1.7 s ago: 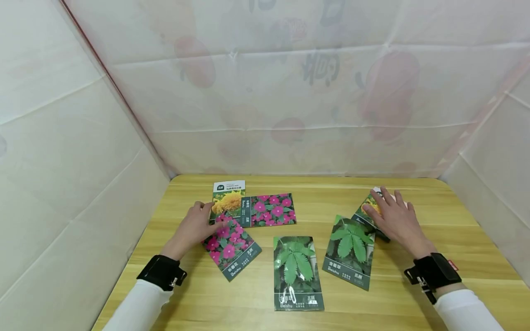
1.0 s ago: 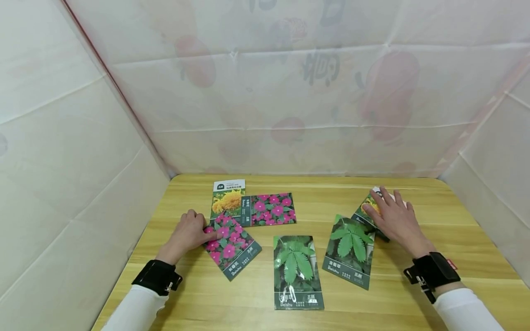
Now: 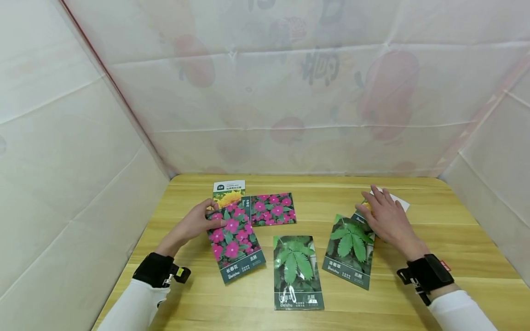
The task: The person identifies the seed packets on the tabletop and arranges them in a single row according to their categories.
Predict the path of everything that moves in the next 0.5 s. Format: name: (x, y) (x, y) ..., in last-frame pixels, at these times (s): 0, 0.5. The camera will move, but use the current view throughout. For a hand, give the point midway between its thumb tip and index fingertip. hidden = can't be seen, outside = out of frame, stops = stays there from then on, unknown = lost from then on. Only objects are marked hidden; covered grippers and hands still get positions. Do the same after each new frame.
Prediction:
pink flower seed packet: (235, 244) (257, 239)
left hand: (216, 219) (241, 212)
right hand: (359, 201) (327, 198)

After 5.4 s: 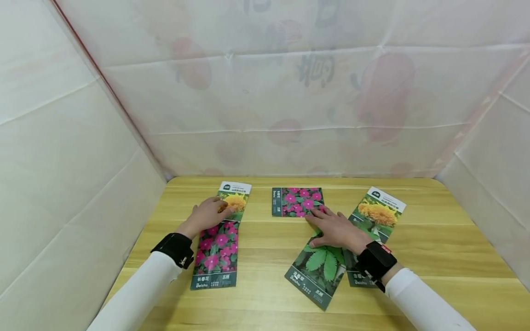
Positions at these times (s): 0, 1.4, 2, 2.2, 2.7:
yellow sunflower seed packet: (232, 202) (250, 201) stops
left hand: (225, 209) (220, 241) (214, 250) (220, 237) (257, 210)

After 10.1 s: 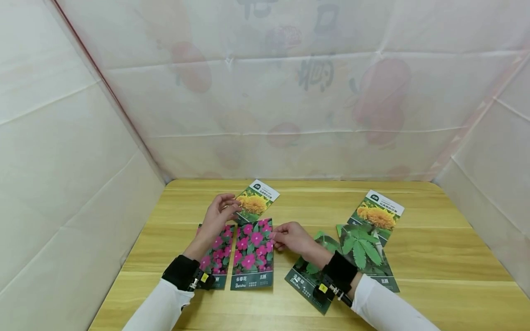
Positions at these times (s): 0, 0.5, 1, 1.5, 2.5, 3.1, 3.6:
left hand: (229, 201) (235, 206) (257, 257) (257, 266) (247, 212) (238, 201) (241, 203)
right hand: (268, 239) (268, 243) (278, 236) (280, 234) (290, 230) (314, 251) (330, 251)

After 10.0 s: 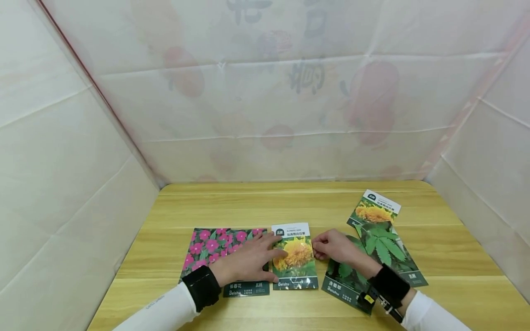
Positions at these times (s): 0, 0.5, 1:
right hand: (310, 252) (311, 248) (323, 231)

